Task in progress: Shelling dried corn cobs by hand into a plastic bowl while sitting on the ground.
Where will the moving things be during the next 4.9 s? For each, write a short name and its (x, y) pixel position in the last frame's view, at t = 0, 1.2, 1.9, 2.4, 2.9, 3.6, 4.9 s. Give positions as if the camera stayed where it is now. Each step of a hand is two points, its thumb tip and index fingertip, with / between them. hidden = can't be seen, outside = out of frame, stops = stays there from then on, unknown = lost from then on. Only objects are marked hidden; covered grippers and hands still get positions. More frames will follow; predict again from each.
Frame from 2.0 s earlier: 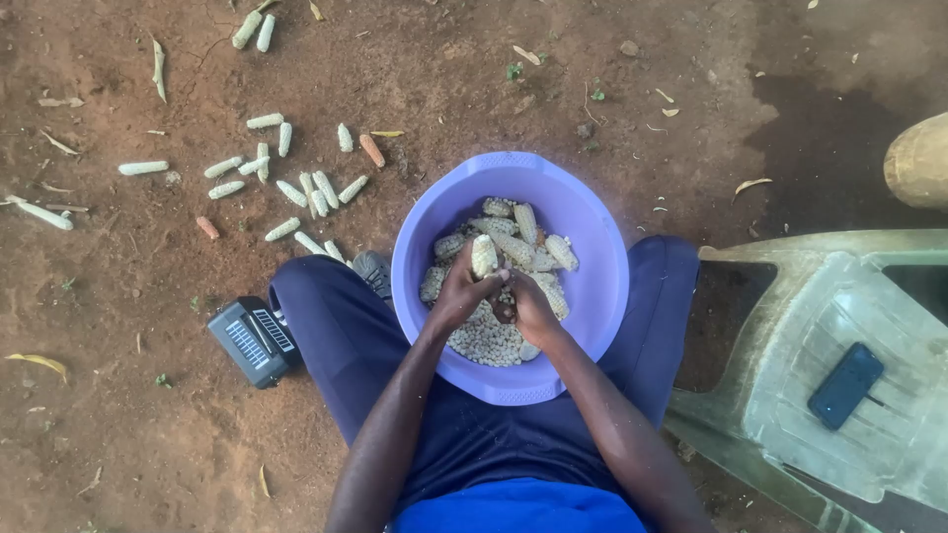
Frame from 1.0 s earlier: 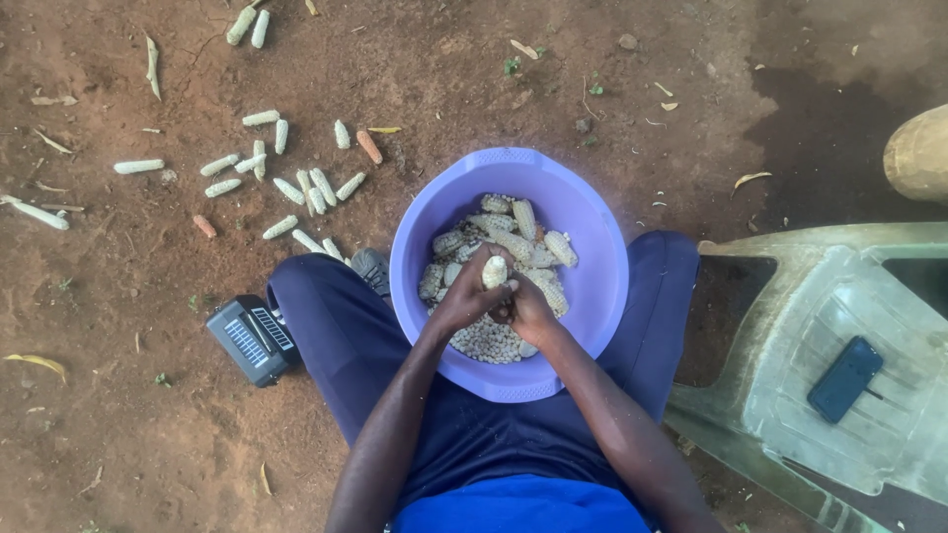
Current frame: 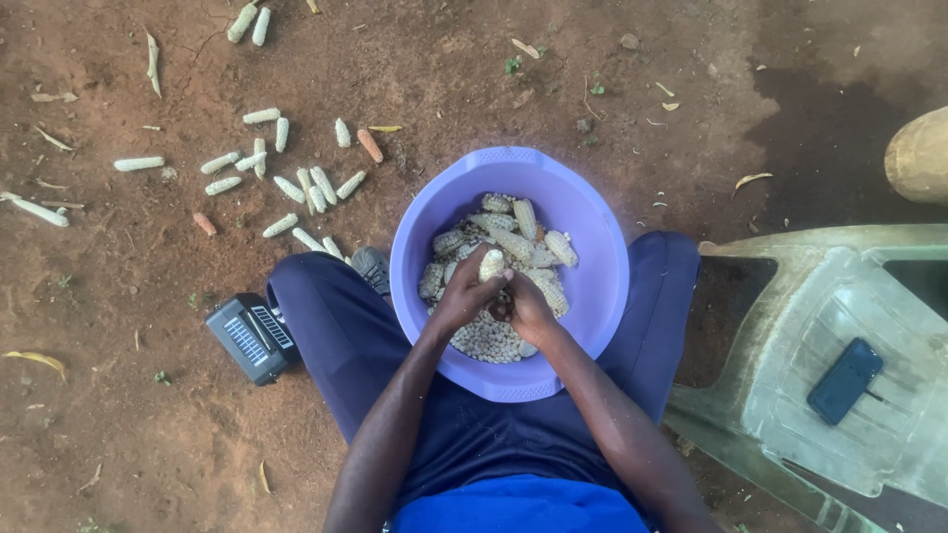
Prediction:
left hand: (511, 276)/(507, 266) (511, 281)/(508, 263) (499, 260)/(504, 236) (481, 260)/(501, 244) (487, 256)/(506, 251) (486, 247)/(513, 256) (483, 247)/(508, 268)
right hand: (504, 267)/(499, 284) (504, 266)/(499, 285) (508, 262)/(491, 283) (506, 265)/(499, 287) (526, 249)/(516, 269) (497, 275)/(486, 265) (514, 277)/(500, 283)

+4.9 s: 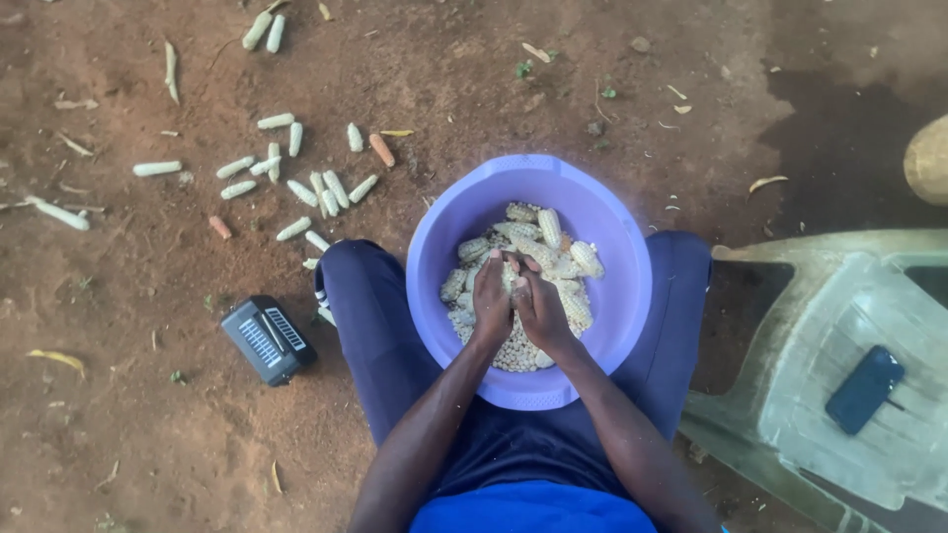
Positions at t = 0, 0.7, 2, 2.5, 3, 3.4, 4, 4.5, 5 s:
left hand: (496, 250)/(521, 271) (494, 244)/(522, 261) (506, 251)/(524, 272) (504, 249)/(523, 272) (498, 251)/(524, 281) (511, 259)/(522, 250) (484, 241)/(511, 248) (495, 244)/(522, 266) (500, 252)/(526, 266)
right hand: (526, 280)/(512, 285) (515, 266)/(505, 253) (514, 269)/(500, 261) (501, 280)/(497, 260) (504, 277)/(493, 269) (525, 264)/(512, 264) (509, 274)/(496, 264) (519, 273)/(503, 296) (517, 263)/(500, 294)

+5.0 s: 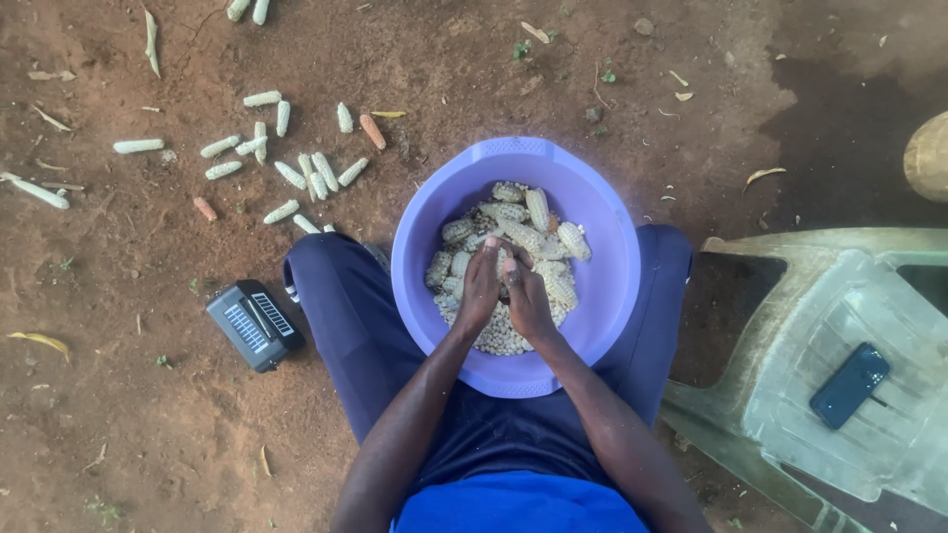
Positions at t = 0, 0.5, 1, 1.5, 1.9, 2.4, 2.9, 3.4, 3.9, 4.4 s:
right hand: (512, 252)/(494, 283) (514, 264)/(499, 244) (518, 268)/(501, 243) (528, 255)/(505, 240) (517, 255)/(489, 243) (521, 257)/(501, 255) (525, 259)/(505, 287) (516, 257)/(497, 266) (534, 250)/(519, 232) (509, 253)/(499, 236)

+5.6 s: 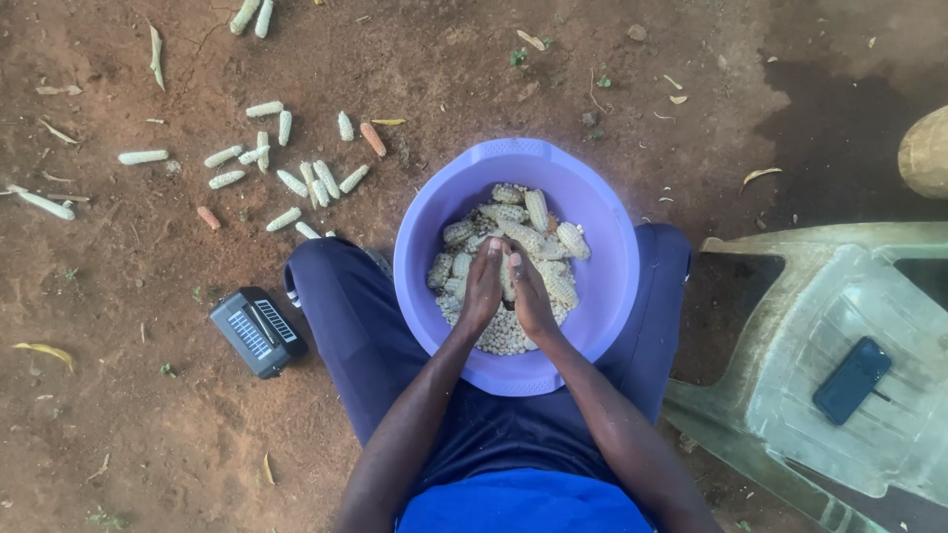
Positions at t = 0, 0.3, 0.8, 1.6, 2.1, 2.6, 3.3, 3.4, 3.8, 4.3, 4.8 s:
right hand: (515, 252)/(503, 234) (519, 253)/(510, 236) (492, 270)/(491, 248) (511, 262)/(495, 289) (518, 260)/(499, 284) (503, 246)/(486, 241) (509, 262)/(497, 251) (511, 261)/(496, 250) (513, 262)/(493, 260) (514, 257)/(504, 249) (518, 258)/(499, 250)

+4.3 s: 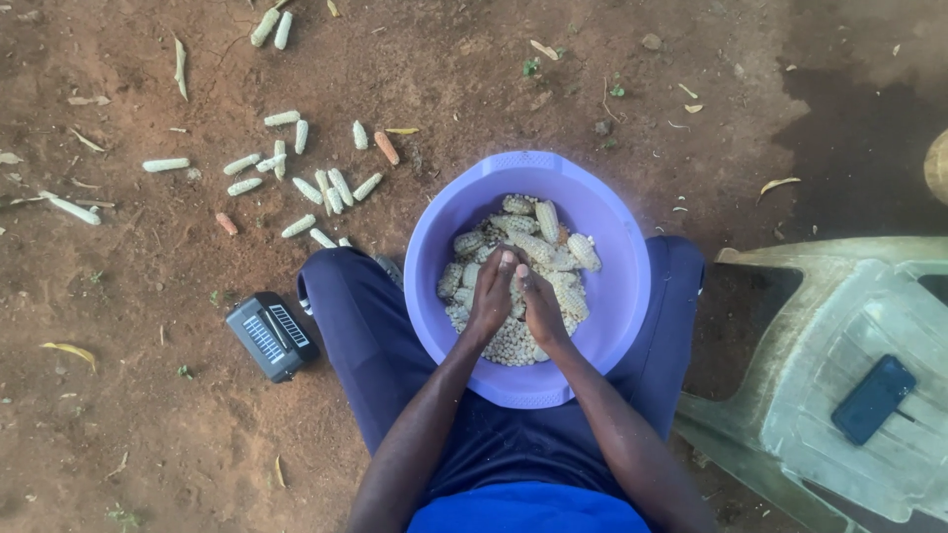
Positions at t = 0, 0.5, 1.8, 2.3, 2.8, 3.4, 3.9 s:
left hand: (503, 251)/(526, 264) (499, 249)/(523, 261) (532, 306)/(524, 251) (537, 306)/(523, 249) (534, 306)/(520, 248) (531, 302)/(519, 248) (536, 308)/(525, 250)
right hand: (526, 266)/(515, 257) (530, 267)/(511, 258) (536, 257)/(522, 267) (548, 263)/(537, 259) (543, 255)/(526, 281) (541, 262)/(530, 250) (550, 259)/(529, 268)

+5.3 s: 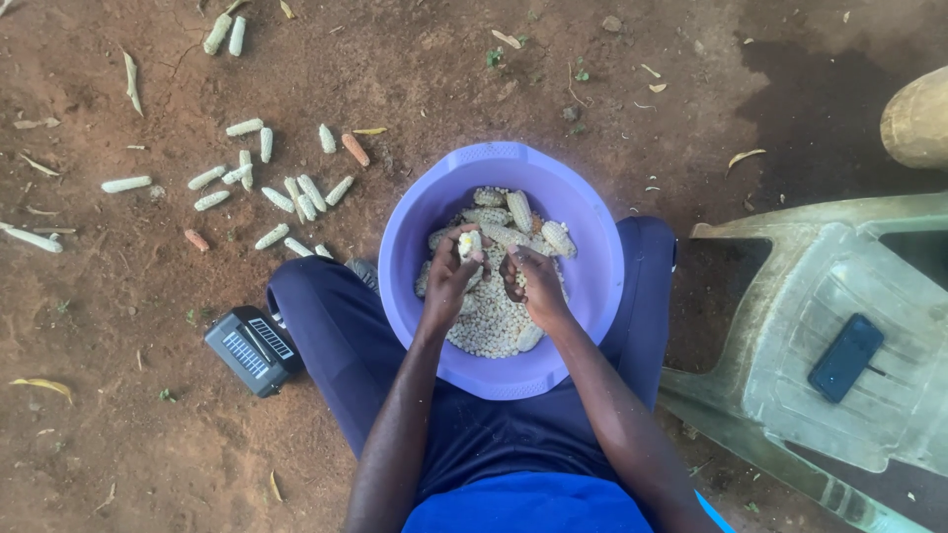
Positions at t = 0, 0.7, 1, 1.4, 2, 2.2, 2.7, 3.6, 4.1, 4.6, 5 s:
white dried corn cob: (470, 247) (458, 253) (467, 249) (461, 255) (491, 267) (490, 267) (488, 269) (471, 262) (460, 263) (468, 265) (471, 274)
left hand: (480, 254)/(475, 225) (480, 255)/(462, 238) (482, 256)/(475, 228) (485, 262)/(473, 244) (499, 282)/(507, 235) (505, 280)/(507, 248) (499, 272)/(506, 249) (480, 262)/(485, 250) (477, 257)/(474, 249) (472, 270)/(479, 247) (490, 279)/(486, 268)
right hand: (514, 246)/(512, 271) (510, 251)/(502, 273) (509, 250)/(502, 272) (508, 250)/(501, 273) (511, 249)/(495, 261) (510, 250)/(494, 261) (497, 259)/(486, 261) (504, 247)/(494, 265) (497, 255)/(485, 268) (493, 257)/(487, 270) (498, 255)/(492, 274)

